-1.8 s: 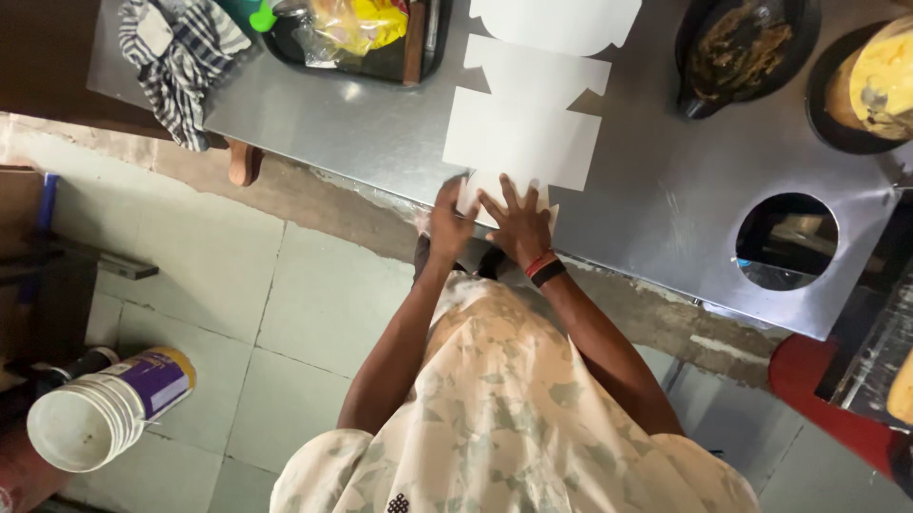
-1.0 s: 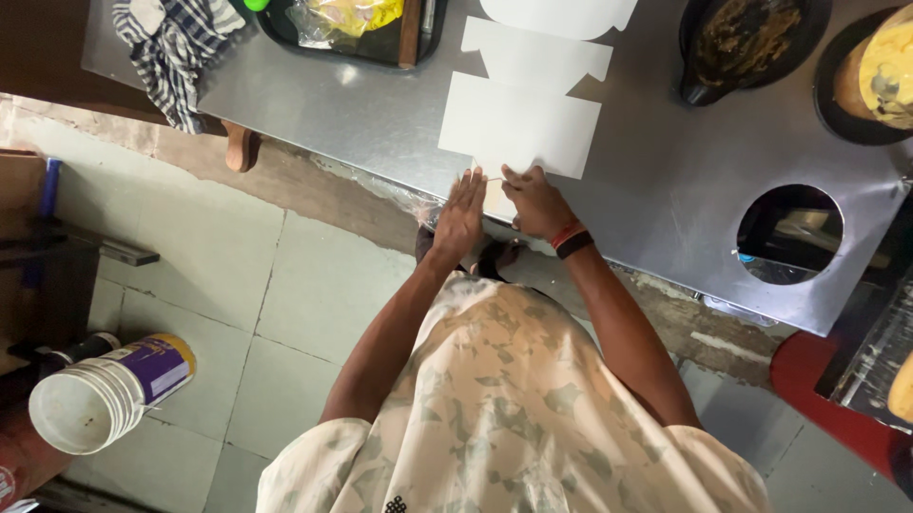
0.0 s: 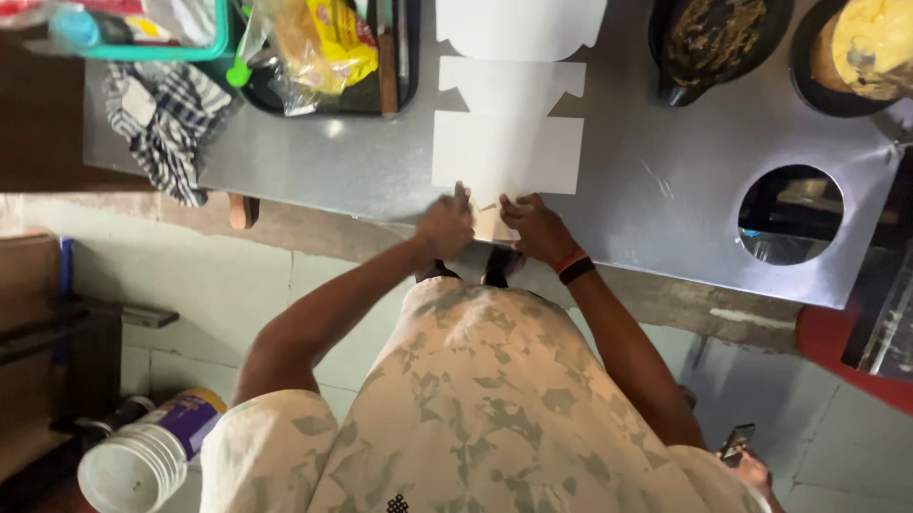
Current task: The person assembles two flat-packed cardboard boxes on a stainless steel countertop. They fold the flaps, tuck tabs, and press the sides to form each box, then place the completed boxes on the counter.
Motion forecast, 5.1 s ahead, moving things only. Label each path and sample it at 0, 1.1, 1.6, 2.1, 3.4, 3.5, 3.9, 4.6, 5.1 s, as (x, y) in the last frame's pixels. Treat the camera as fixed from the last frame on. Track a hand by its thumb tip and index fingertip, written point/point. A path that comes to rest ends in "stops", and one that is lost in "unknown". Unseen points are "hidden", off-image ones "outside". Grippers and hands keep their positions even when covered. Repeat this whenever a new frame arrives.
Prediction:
white cardboard box: (511, 108) (508, 108) (508, 111) (505, 118) (504, 99) (502, 98) (508, 119) (504, 162) (515, 152)
left hand: (458, 248)/(460, 219) (503, 198)/(527, 154) (509, 199)/(535, 155) (486, 170)/(505, 134) (498, 174)/(510, 129) (495, 167)/(494, 121) (466, 171)/(429, 145) (455, 236)/(449, 237) (443, 175)/(462, 150)
right hand: (518, 246)/(502, 213) (561, 160)/(574, 141) (525, 168)/(548, 132) (489, 174)/(526, 145) (549, 199)/(547, 172) (546, 190)/(549, 169) (497, 187)/(517, 154) (497, 245)/(504, 206) (485, 225)/(475, 178)

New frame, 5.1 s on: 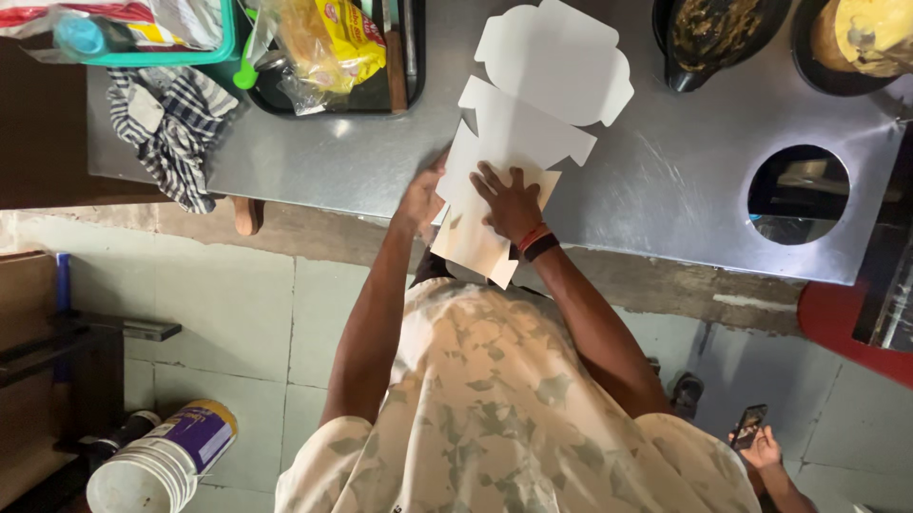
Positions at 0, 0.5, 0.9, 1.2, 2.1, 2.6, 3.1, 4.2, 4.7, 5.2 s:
left hand: (442, 171)/(460, 145) (488, 179)/(478, 140) (503, 190)/(487, 146) (486, 192)/(485, 142) (524, 197)/(556, 135) (523, 198)/(564, 135) (525, 200)/(563, 140) (527, 201)/(556, 152) (509, 121)/(512, 97) (487, 107)/(480, 98)
right hand: (486, 220)/(475, 174) (486, 217)/(481, 187) (494, 206)/(493, 201) (568, 187)/(571, 179) (565, 161)/(590, 142) (585, 149)/(586, 146) (570, 148)/(569, 147) (575, 188)/(555, 175) (573, 168)/(564, 155) (518, 167)/(515, 131)

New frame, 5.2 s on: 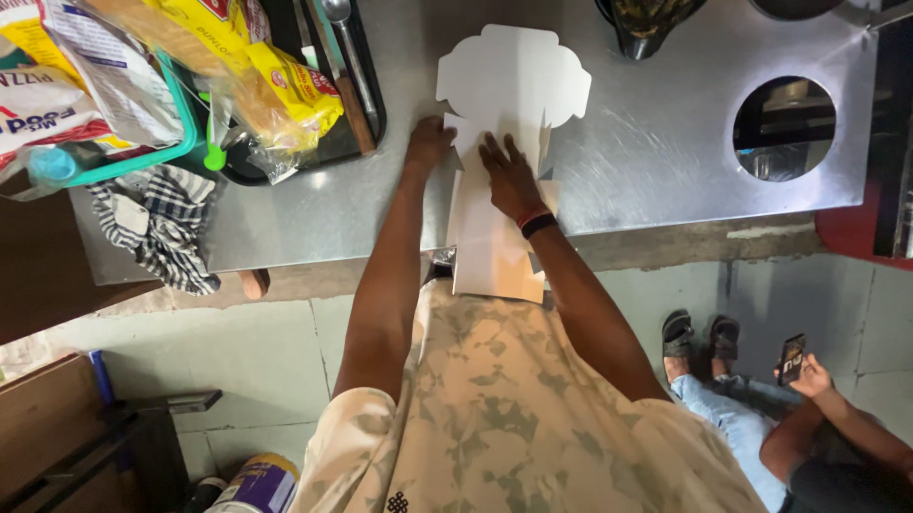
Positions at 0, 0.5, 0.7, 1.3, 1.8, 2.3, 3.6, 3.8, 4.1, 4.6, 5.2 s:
white cardboard box: (502, 162) (504, 166) (504, 165) (507, 164) (508, 158) (493, 160) (473, 184) (468, 181) (466, 182) (468, 183) (462, 190)
left hand: (452, 131)/(443, 122) (472, 142)/(473, 147) (473, 141)/(474, 152) (489, 172)/(478, 164) (497, 146)/(487, 110) (508, 166)/(514, 161) (535, 207)/(564, 191) (547, 203)/(539, 198) (531, 213)/(541, 190) (532, 207)/(558, 171) (546, 235)/(552, 183)
right hand: (494, 183)/(482, 150) (498, 180)/(478, 156) (493, 184)/(478, 158) (494, 182)/(483, 157) (595, 119)/(598, 107) (574, 121)/(587, 100) (592, 220)/(582, 204) (578, 212)/(583, 203) (564, 206)/(577, 190) (556, 211)/(585, 184) (572, 200)/(588, 192)

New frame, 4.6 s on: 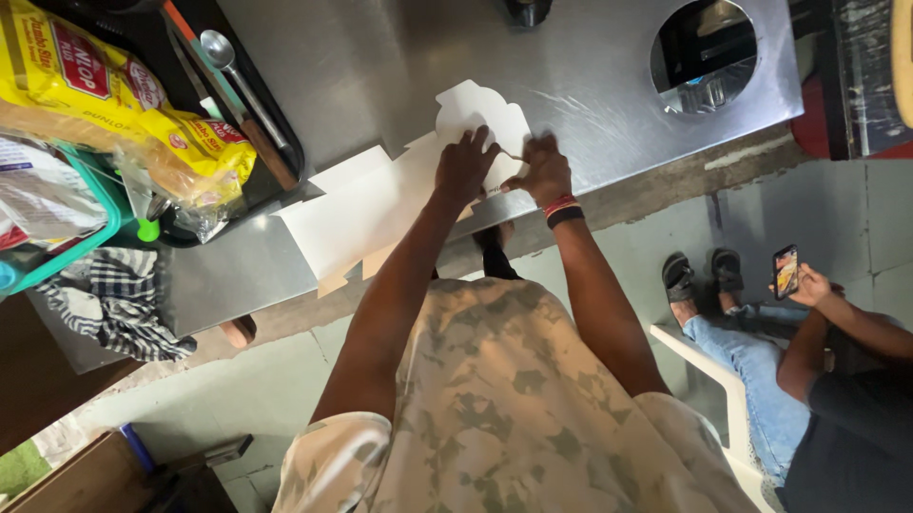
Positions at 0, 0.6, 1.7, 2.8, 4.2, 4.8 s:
white cardboard box: (408, 188) (404, 197) (423, 210) (423, 211) (405, 216) (400, 215)
left hand: (479, 193)/(492, 151) (498, 217)/(488, 165) (511, 219)/(500, 183) (494, 218)/(477, 164) (489, 219)/(517, 182) (491, 213)/(519, 171)
right hand: (502, 190)/(523, 156) (515, 175)/(529, 162) (503, 151)/(493, 146) (529, 181)/(512, 157) (517, 179)/(531, 180) (517, 198)/(520, 182)

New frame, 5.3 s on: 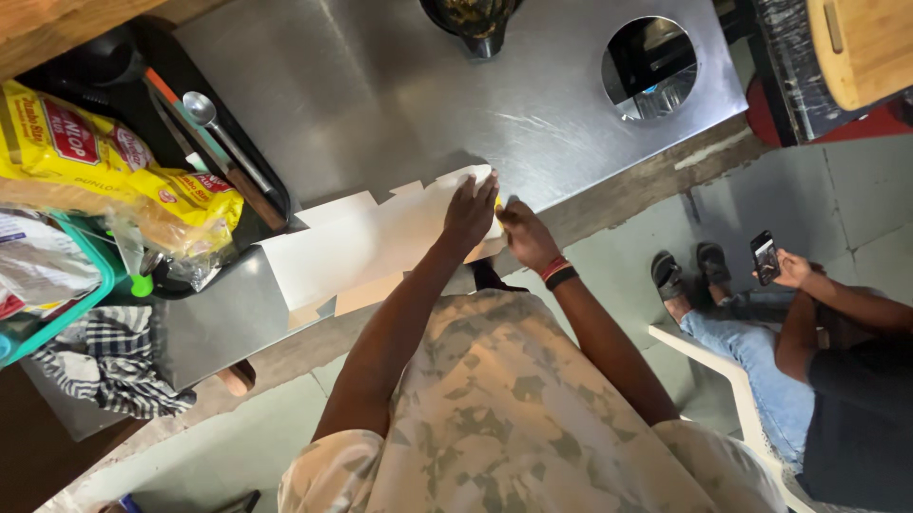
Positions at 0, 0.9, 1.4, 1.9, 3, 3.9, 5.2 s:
white cardboard box: (385, 239) (391, 235) (411, 226) (399, 168) (394, 180) (394, 178) (387, 180)
left hand: (489, 205)/(496, 183) (435, 218)/(413, 183) (313, 269)/(290, 262) (362, 267)/(317, 258) (460, 209)/(461, 213) (469, 210)/(476, 216) (398, 268)/(415, 242)
right hand: (503, 223)/(495, 213) (532, 253)/(534, 234) (527, 202)/(532, 191) (481, 219)/(477, 199) (486, 226)/(483, 219) (485, 222)/(489, 225) (458, 262)/(466, 241)

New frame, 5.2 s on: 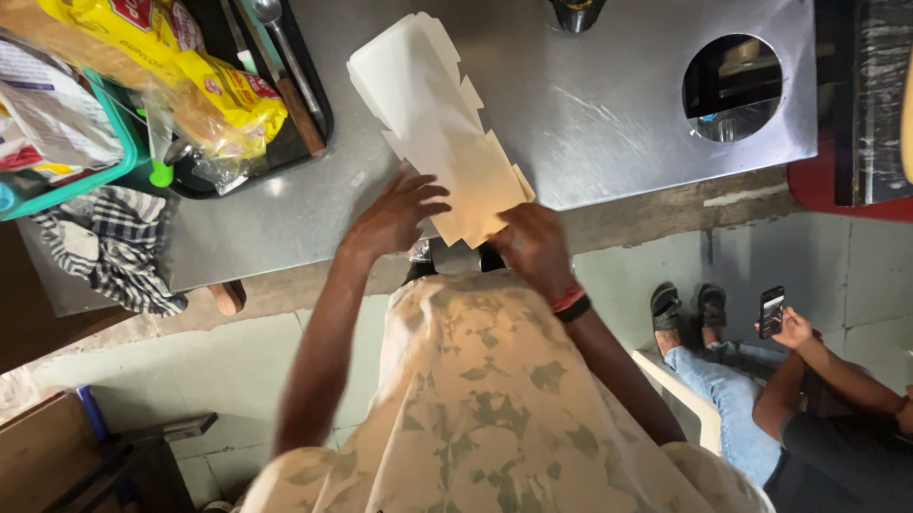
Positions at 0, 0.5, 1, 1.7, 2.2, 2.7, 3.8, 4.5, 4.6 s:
white cardboard box: (439, 133) (416, 130) (421, 148) (418, 147) (415, 160) (412, 165) (410, 169) (402, 171) (396, 169)
left hand: (424, 225)/(448, 204) (440, 199)/(444, 205) (464, 197)/(474, 201) (464, 195)/(469, 196) (464, 194)/(465, 197) (467, 206)/(478, 202) (466, 205)/(476, 198) stops
right hand: (491, 233)/(504, 214) (489, 240)/(485, 230) (500, 216)/(496, 207) (491, 206)/(481, 197) (489, 212)/(472, 198) (490, 210)/(489, 206) (508, 202)/(507, 201) (504, 198)/(497, 197) (504, 196)/(500, 198)

